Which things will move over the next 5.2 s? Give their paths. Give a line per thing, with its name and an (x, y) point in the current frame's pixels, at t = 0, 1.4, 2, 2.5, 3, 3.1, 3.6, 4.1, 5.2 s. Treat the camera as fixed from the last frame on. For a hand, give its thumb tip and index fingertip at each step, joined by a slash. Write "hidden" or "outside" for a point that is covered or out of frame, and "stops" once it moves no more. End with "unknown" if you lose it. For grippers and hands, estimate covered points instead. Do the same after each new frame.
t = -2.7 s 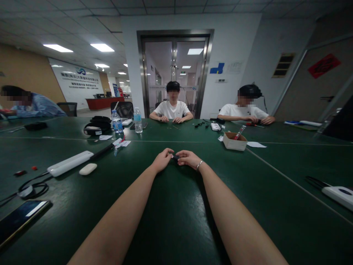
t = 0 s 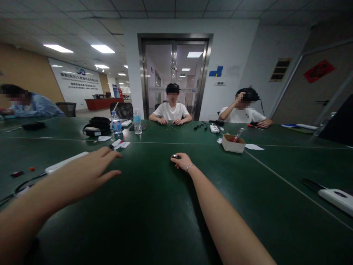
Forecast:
left hand: (117, 172)/(118, 160) (170, 158)/(171, 156) (170, 155)/(170, 158) (170, 153)/(168, 162) (169, 152)/(167, 162) (168, 152)/(167, 162) (170, 157)/(171, 156) (170, 156)/(171, 157) (169, 152)/(168, 162)
right hand: (171, 160)/(171, 159) (177, 158)/(175, 154) (177, 157)/(175, 154) (176, 158)/(174, 154) (175, 159)/(174, 154) (176, 158)/(174, 155) (175, 153)/(176, 157) (175, 155)/(175, 157) (175, 159)/(174, 152)

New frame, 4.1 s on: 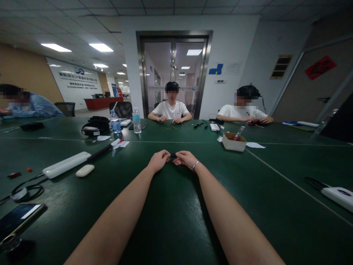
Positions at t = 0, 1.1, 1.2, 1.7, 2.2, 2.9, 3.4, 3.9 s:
left hand: (169, 155)/(171, 156) (169, 151)/(167, 161) (169, 151)/(167, 161) (167, 151)/(167, 162) (168, 152)/(169, 156) (168, 150)/(167, 161) (170, 152)/(169, 156) (168, 151)/(168, 157)

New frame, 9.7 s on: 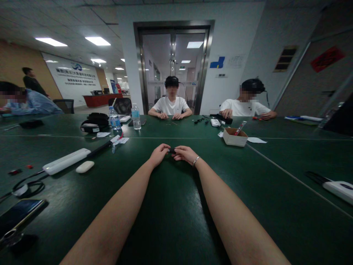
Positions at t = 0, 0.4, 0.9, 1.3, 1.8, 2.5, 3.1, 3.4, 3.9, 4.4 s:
right hand: (174, 151)/(174, 150) (175, 151)/(174, 150) (175, 151)/(174, 149) (174, 151)/(174, 149) (174, 151)/(174, 149) (174, 150)/(174, 151) (173, 153)/(176, 143) (173, 151)/(174, 145) (174, 154)/(175, 142) (174, 151)/(177, 141)

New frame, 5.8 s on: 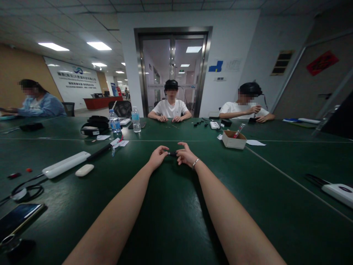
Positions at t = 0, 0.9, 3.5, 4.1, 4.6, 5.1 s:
small black USB device: (173, 154) (172, 154) (116, 191) (169, 155) (169, 153) (171, 152)
left hand: (167, 152)/(169, 150) (167, 153)/(168, 152) (116, 191)/(117, 188) (171, 154)/(169, 152) stops

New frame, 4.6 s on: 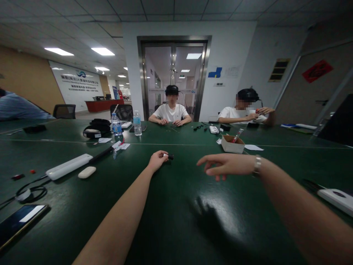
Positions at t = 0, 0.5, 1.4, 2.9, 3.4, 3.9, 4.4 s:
right hand: (211, 175)/(203, 167) (173, 154)/(173, 156) (175, 159)/(175, 154) (175, 160)/(174, 154) (174, 159)/(174, 154) (175, 158)/(174, 154) (175, 157)/(175, 154)

